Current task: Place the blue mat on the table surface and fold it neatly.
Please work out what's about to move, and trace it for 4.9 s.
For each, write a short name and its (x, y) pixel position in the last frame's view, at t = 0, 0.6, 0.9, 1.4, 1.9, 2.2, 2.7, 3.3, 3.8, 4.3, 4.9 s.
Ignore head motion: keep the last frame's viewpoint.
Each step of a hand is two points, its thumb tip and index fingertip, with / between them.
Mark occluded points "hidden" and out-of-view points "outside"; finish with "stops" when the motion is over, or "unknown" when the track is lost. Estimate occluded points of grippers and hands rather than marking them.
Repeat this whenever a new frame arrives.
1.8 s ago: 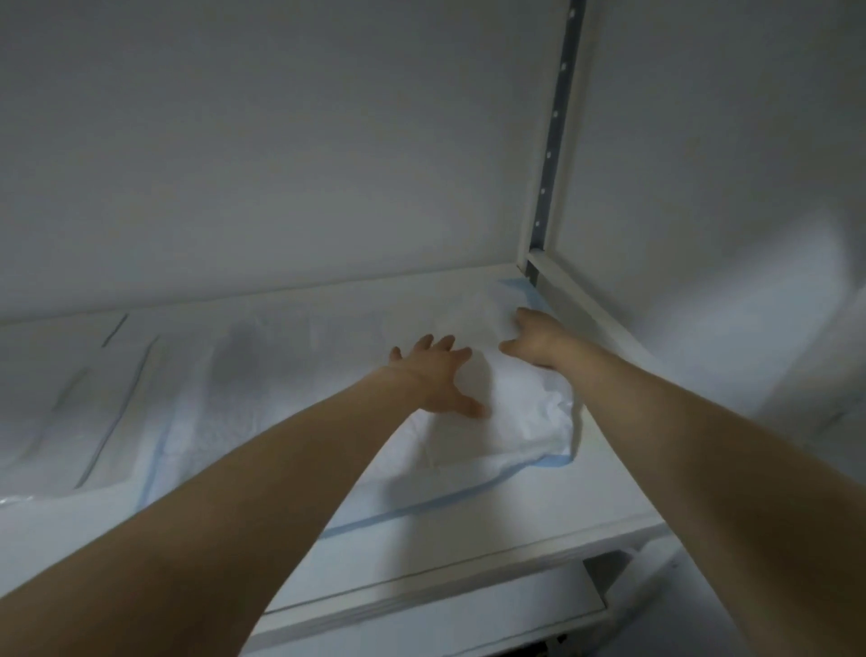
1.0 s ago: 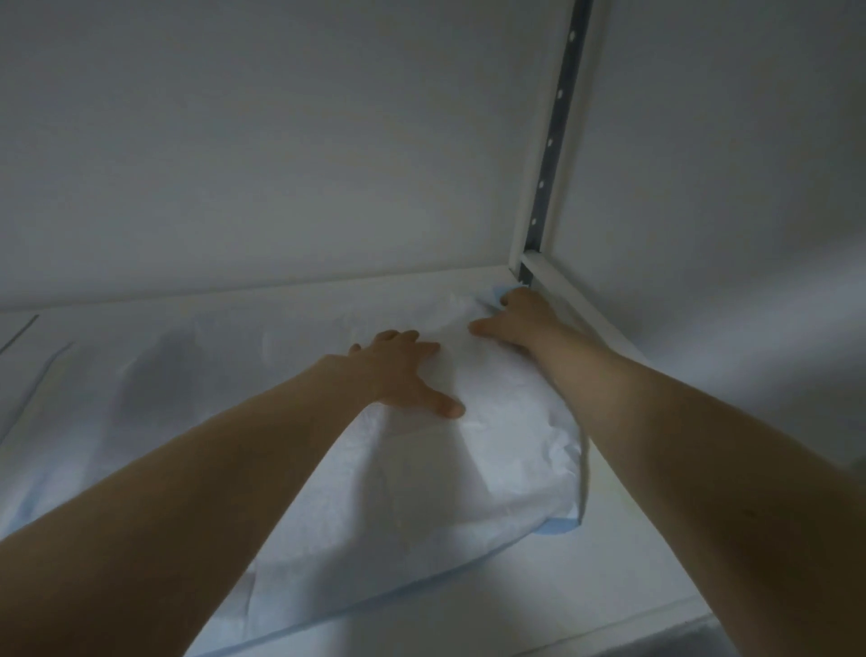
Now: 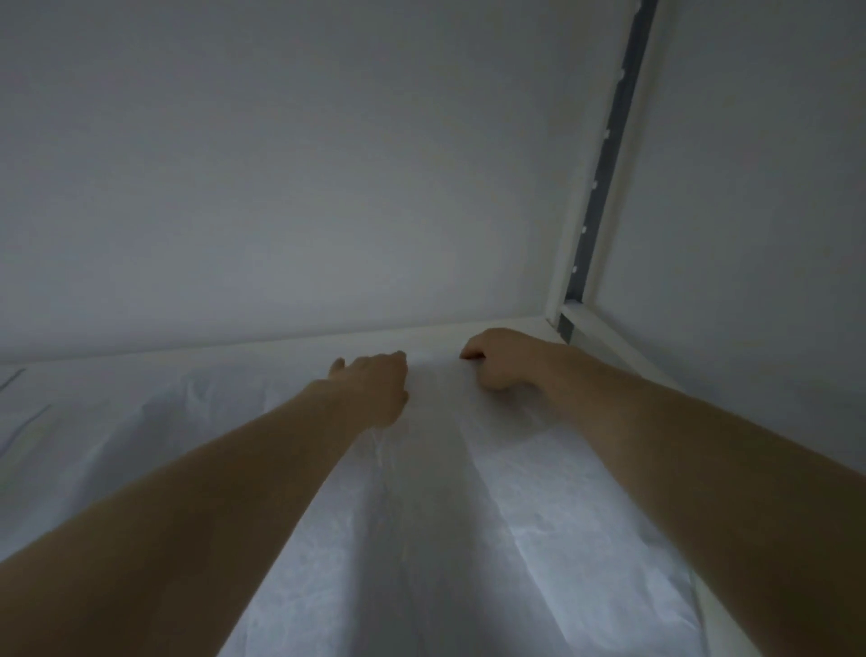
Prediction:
white pad with blue edges: (365, 494) (369, 485) (370, 478) (357, 477) (354, 489) (347, 489) (348, 490) (355, 502) (395, 497) (383, 491) (384, 490)
left hand: (399, 385)/(398, 358) (383, 371)/(388, 361) (373, 364)/(382, 352) (366, 364)/(374, 354) (403, 372)/(402, 339) (520, 432)/(477, 352) (532, 443)/(503, 368) (424, 384)/(405, 351) (199, 406)/(213, 380) (192, 399)/(189, 395) (185, 395)/(161, 413)
right hand: (479, 369)/(462, 352) (481, 358)/(483, 355) (484, 341)/(482, 346) (504, 345)/(507, 367) (492, 383)/(505, 374) (490, 382)/(525, 371) (496, 370)/(525, 365) (464, 331)/(487, 330) (261, 394)/(264, 385) (249, 397)/(254, 391) (244, 393)/(250, 385)

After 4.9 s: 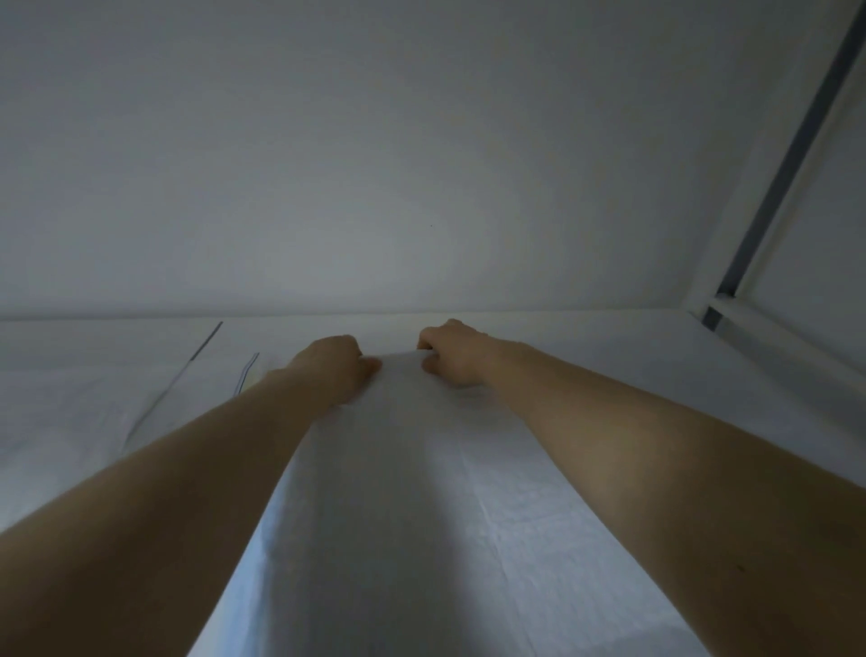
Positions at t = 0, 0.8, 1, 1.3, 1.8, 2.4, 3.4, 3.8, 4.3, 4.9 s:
white pad with blue edges: (555, 461) (555, 498) (557, 497) (571, 498) (600, 555) (642, 607) (639, 599) (654, 587) (623, 546) (614, 533)
left hand: (374, 355)/(349, 370) (273, 421)/(292, 434) (291, 442)/(310, 438) (307, 471)/(322, 448) (262, 555)/(266, 594) outside outside outside (266, 624)/(268, 562) (235, 571)/(256, 581)
right hand: (425, 358)/(421, 352) (339, 423)/(304, 389) (332, 429)/(290, 424) (339, 424)/(338, 400) (322, 561)/(286, 545) outside outside outside outside outside

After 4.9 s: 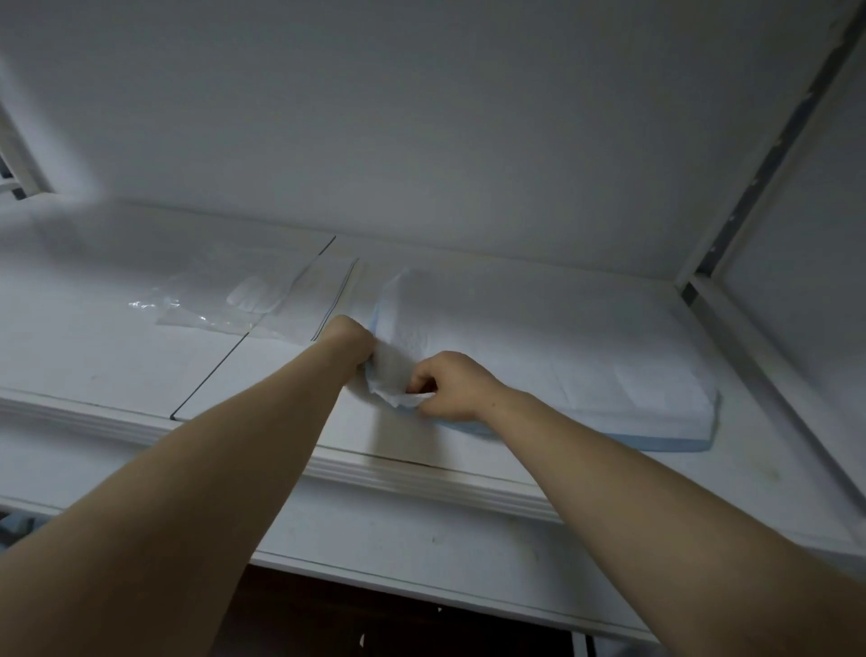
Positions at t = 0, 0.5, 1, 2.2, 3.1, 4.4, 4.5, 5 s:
white pad with blue edges: (534, 352) (533, 349) (529, 351) (535, 352) (540, 347) (524, 355) (524, 360) (519, 364)
left hand: (355, 336)/(362, 346) (376, 329)/(373, 337) (392, 315)/(400, 298) (504, 405)/(509, 395) (541, 415)/(545, 396) (495, 330)/(473, 301) (505, 329)/(491, 302) (471, 310)/(431, 290)
right hand: (427, 402)/(411, 403) (413, 407)/(408, 399) (446, 393)/(430, 383) (571, 417)/(556, 409) (674, 427)/(645, 411) (552, 337)/(558, 315) (521, 340)/(519, 319) (556, 325)/(568, 307)

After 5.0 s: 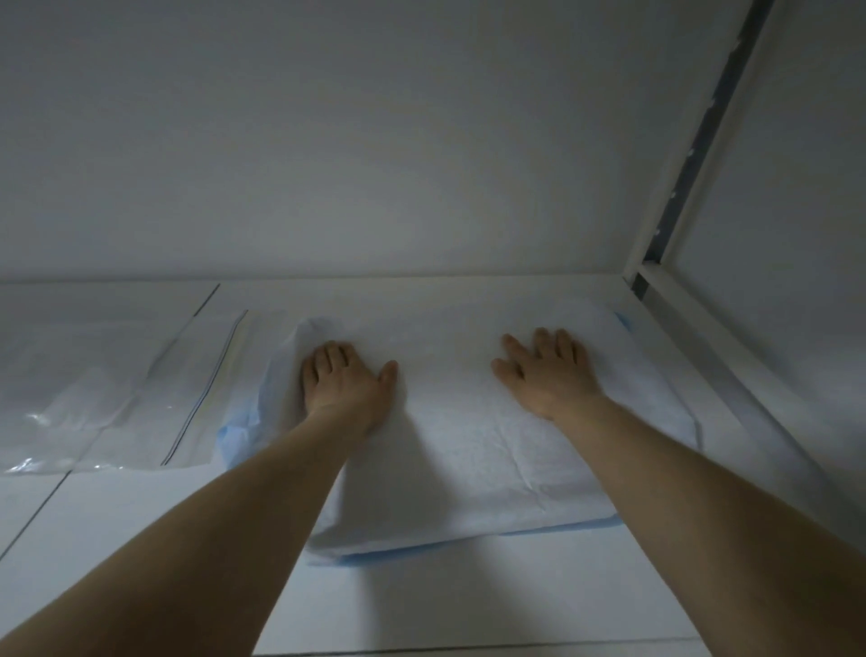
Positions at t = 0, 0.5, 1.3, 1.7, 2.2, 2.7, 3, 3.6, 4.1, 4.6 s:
left hand: (389, 363)/(338, 342) (398, 344)/(377, 323) (394, 347)/(347, 325) (393, 348)/(344, 328) (371, 368)/(327, 348) (365, 396)/(323, 374) (392, 413)/(415, 403) (481, 503)/(466, 502) (365, 484)/(351, 494) (356, 464)/(339, 442)
right hand: (496, 362)/(508, 333) (473, 341)/(476, 312) (488, 349)/(511, 317) (487, 348)/(518, 315) (525, 355)/(558, 333) (548, 375)/(568, 373) (539, 415)/(508, 406) (512, 536)/(514, 525) (568, 463)/(580, 471) (583, 435)/(581, 420)

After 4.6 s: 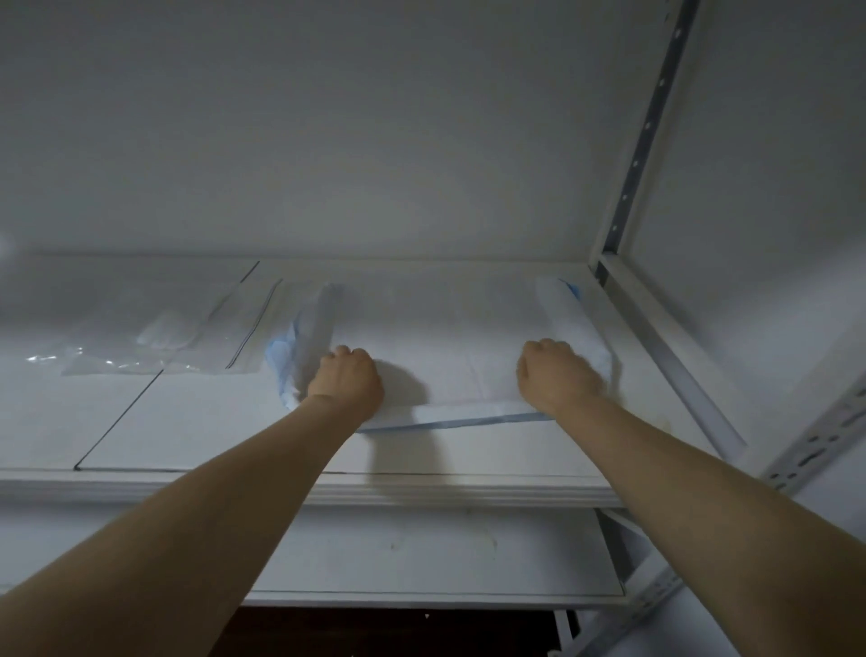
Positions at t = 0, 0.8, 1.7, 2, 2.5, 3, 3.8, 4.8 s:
white pad with blue edges: (442, 351) (443, 356) (445, 370) (444, 370) (420, 356) (434, 343) (431, 347) (420, 345)
left hand: (364, 368)/(352, 358) (391, 335)/(351, 317) (403, 302)/(391, 302) (395, 304)/(367, 300) (471, 291)/(480, 282) (549, 302)/(550, 275) (551, 312)/(540, 273) (580, 373)/(560, 312)
right hand: (526, 356)/(529, 351) (500, 340)/(513, 319) (448, 301)/(447, 297) (480, 300)/(490, 292) (574, 276)/(568, 263) (571, 291)/(567, 291) (543, 283)/(552, 293) (588, 296)/(586, 317)

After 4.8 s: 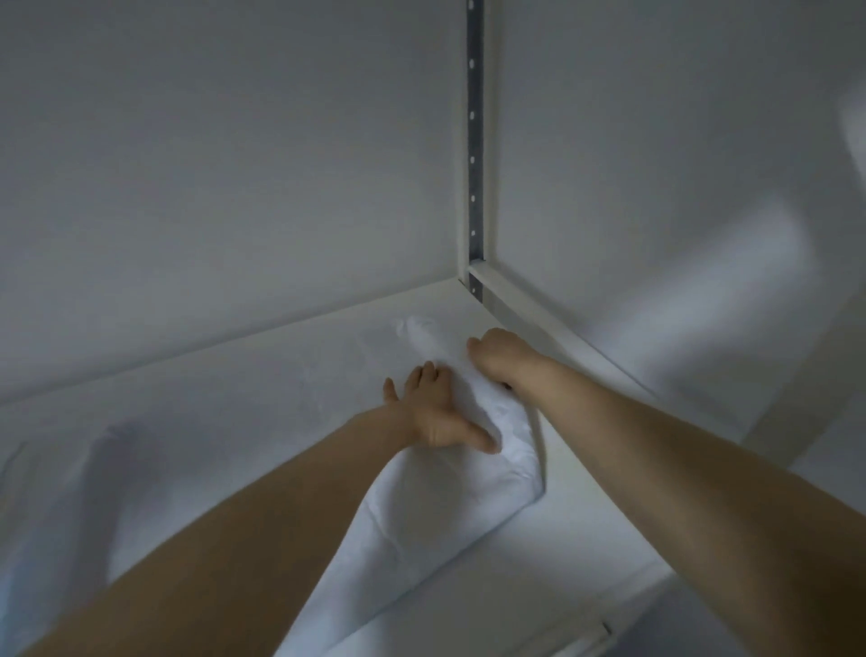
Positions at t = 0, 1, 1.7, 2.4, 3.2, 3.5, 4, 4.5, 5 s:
white pad with blue edges: (277, 481) (314, 486) (308, 497) (306, 502) (312, 502) (310, 504) (326, 491) (341, 478) (341, 479)
left hand: (496, 445)/(447, 362) (217, 514)/(200, 481) (52, 558)/(63, 548) (53, 641)/outside outside outside (68, 553)/(15, 568) (112, 480)/(81, 485) (113, 496)/(98, 508)
right hand: (472, 335)/(478, 356) (267, 447)/(238, 435) (66, 528)/(48, 515) (61, 606)/(38, 622) (21, 647)/outside (42, 651)/outside (79, 510)/(28, 476) (106, 475)/(104, 486) (131, 479)/(103, 447)

